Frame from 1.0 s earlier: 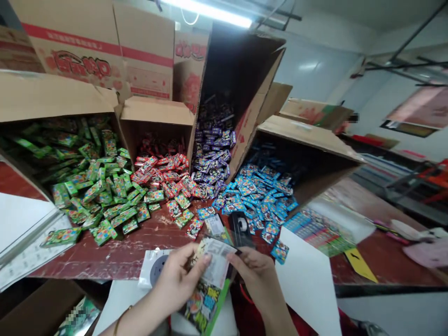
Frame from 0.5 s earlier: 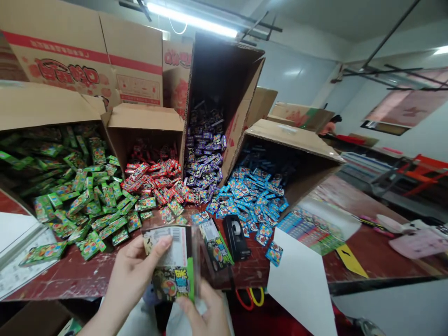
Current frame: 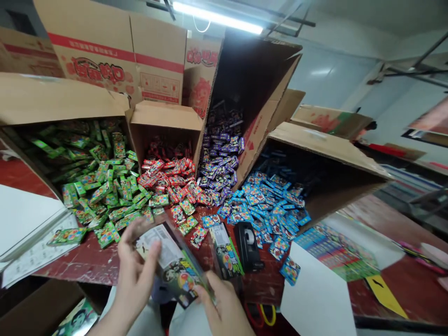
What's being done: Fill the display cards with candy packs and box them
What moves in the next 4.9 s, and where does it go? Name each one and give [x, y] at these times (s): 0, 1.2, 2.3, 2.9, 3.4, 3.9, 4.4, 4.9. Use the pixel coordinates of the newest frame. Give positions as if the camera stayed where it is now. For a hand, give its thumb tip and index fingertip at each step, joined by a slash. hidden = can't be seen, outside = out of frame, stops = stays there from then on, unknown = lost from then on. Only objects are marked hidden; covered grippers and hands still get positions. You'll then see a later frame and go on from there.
green and black display card: [170, 261] [165, 270] [164, 281] [168, 291] [160, 295] [165, 301] [164, 270] [159, 289]
blue candy pack: [211, 220] [211, 220] [221, 233] [206, 233] [209, 242] [202, 259] hidden hidden
purple candy pack: hidden hidden hidden hidden hidden hidden [227, 191] [207, 220]
left hand: [160, 243]/[143, 221] [168, 254]/[173, 234] [159, 252]/[165, 246] [172, 265]/[180, 259] [172, 263]/[181, 257] [179, 268]/[182, 272] [160, 243]/[165, 247] [166, 245]/[168, 252]

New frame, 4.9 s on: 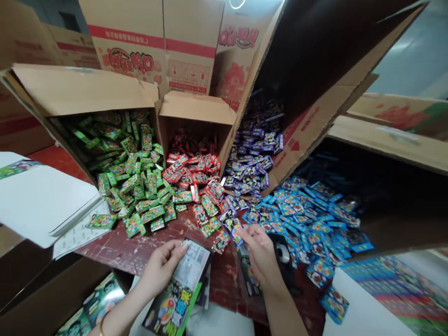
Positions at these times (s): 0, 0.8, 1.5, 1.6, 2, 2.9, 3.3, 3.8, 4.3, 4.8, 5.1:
green and black display card: [179, 291] [179, 308] [179, 310] [181, 307] [156, 296] [150, 296] [147, 289] [148, 305] [159, 311] [161, 301] [142, 311]
purple candy pack: [232, 227] [219, 253] [221, 268] [218, 264] hidden hidden hidden hidden hidden hidden hidden
red candy pack: [199, 215] [199, 215] [199, 215] [199, 215] [199, 215] [198, 225] [197, 230] [204, 233] [201, 251] [181, 236] [151, 248]
left hand: [187, 246]/[189, 253] [194, 257]/[196, 267] [203, 267]/[203, 273] [202, 263]/[202, 269] [161, 241]/[166, 247] [155, 244]/[157, 251] [152, 243]/[156, 246] [163, 259]/[167, 263] [176, 259]/[179, 266] [170, 247]/[175, 253] [139, 256]/[150, 257]
right hand: [238, 229]/[246, 229] [230, 257]/[226, 244] [216, 265]/[215, 249] [214, 261]/[215, 249] [194, 226]/[194, 218] [195, 233]/[206, 219] [200, 238]/[207, 230] [210, 223]/[209, 213] [194, 241]/[199, 233] [187, 237]/[187, 231] [156, 246]/[155, 249]

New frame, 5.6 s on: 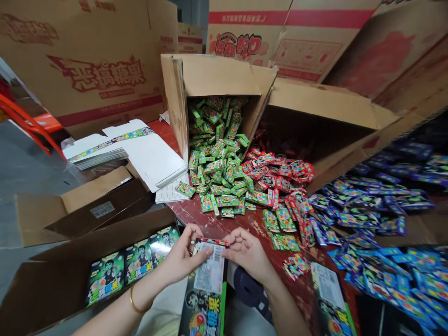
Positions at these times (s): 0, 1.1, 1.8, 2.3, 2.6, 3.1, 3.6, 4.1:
green and black display card: [204, 291] [210, 300] [206, 299] [204, 301] [206, 305] [206, 307] [223, 314] [223, 312]
green candy pack: [227, 212] [249, 229] [213, 251] hidden hidden hidden hidden hidden
left hand: [211, 248]/[201, 239] [224, 262]/[213, 247] [219, 257]/[207, 238] [213, 258]/[209, 243] [210, 256]/[211, 254] [210, 253]/[211, 256] [251, 278]/[245, 272] [254, 276]/[247, 270]
right hand: [222, 252]/[230, 242] [244, 228]/[244, 217] [224, 250]/[220, 244] [224, 263]/[229, 253] [225, 261]/[224, 256] [222, 257]/[221, 256] [274, 276]/[270, 270] [274, 275]/[273, 259]

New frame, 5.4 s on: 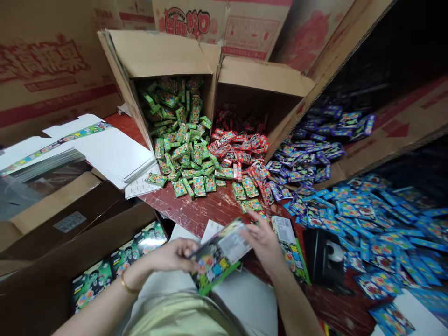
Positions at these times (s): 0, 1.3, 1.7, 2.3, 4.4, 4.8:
green and black display card: [221, 255] [206, 288] [202, 291] [207, 293] hidden hidden
left hand: [195, 263]/[203, 258] [216, 252]/[207, 241] [211, 242]/[203, 233] [217, 239]/[216, 246] unknown
right hand: [245, 228]/[250, 210] [231, 251]/[257, 238] [232, 248]/[249, 230] [233, 245]/[242, 230] outside [317, 265]/[313, 259]

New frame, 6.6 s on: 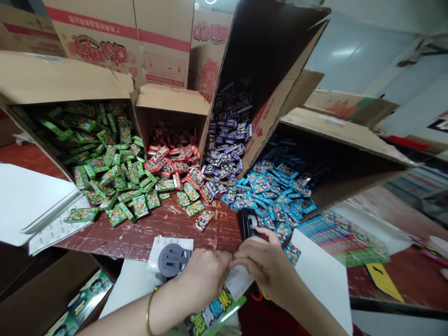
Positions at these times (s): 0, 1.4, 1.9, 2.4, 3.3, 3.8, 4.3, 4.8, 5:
green and black display card: [218, 301] [193, 266] [193, 259] [174, 271] [172, 300] [159, 298] [162, 274] [164, 281] [166, 298]
purple candy pack: hidden hidden hidden hidden hidden hidden [227, 197] [222, 213] [184, 227]
left hand: [225, 263]/[224, 271] [205, 226]/[201, 239] [186, 226]/[185, 235] [171, 235]/[176, 239] [175, 256]/[177, 269] [164, 250]/[169, 258] [159, 243]/[153, 227] [170, 243]/[162, 234] [176, 252]/[164, 247]

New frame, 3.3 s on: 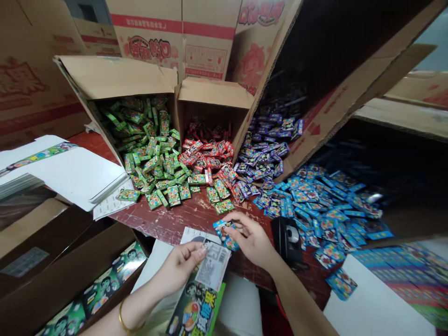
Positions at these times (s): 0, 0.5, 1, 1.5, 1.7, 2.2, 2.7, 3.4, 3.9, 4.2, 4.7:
green and black display card: [201, 291] [189, 286] [192, 264] [193, 269] [194, 286] [196, 285] [191, 291] [192, 292] [190, 292] [191, 287] [190, 284]
purple candy pack: hidden hidden [259, 199] [254, 216] [214, 224] [223, 224] [209, 238] [212, 240] [204, 244] hidden hidden
left hand: [207, 251]/[206, 263] [197, 242]/[199, 250] [191, 234]/[185, 217] [199, 235]/[192, 226] [206, 246]/[194, 238] [209, 250]/[194, 242] [207, 254]/[192, 241] [211, 257]/[195, 240] [208, 254]/[195, 242] [208, 250]/[195, 243] [202, 247]/[187, 237]
right hand: [226, 228]/[223, 224] [215, 249]/[217, 245] [251, 204]/[252, 195] [259, 207]/[257, 208] [226, 224]/[222, 215] [224, 227]/[227, 224] [219, 247]/[215, 239] [216, 242]/[209, 230] [220, 239]/[219, 242] [241, 232]/[229, 219] [234, 229]/[238, 224]

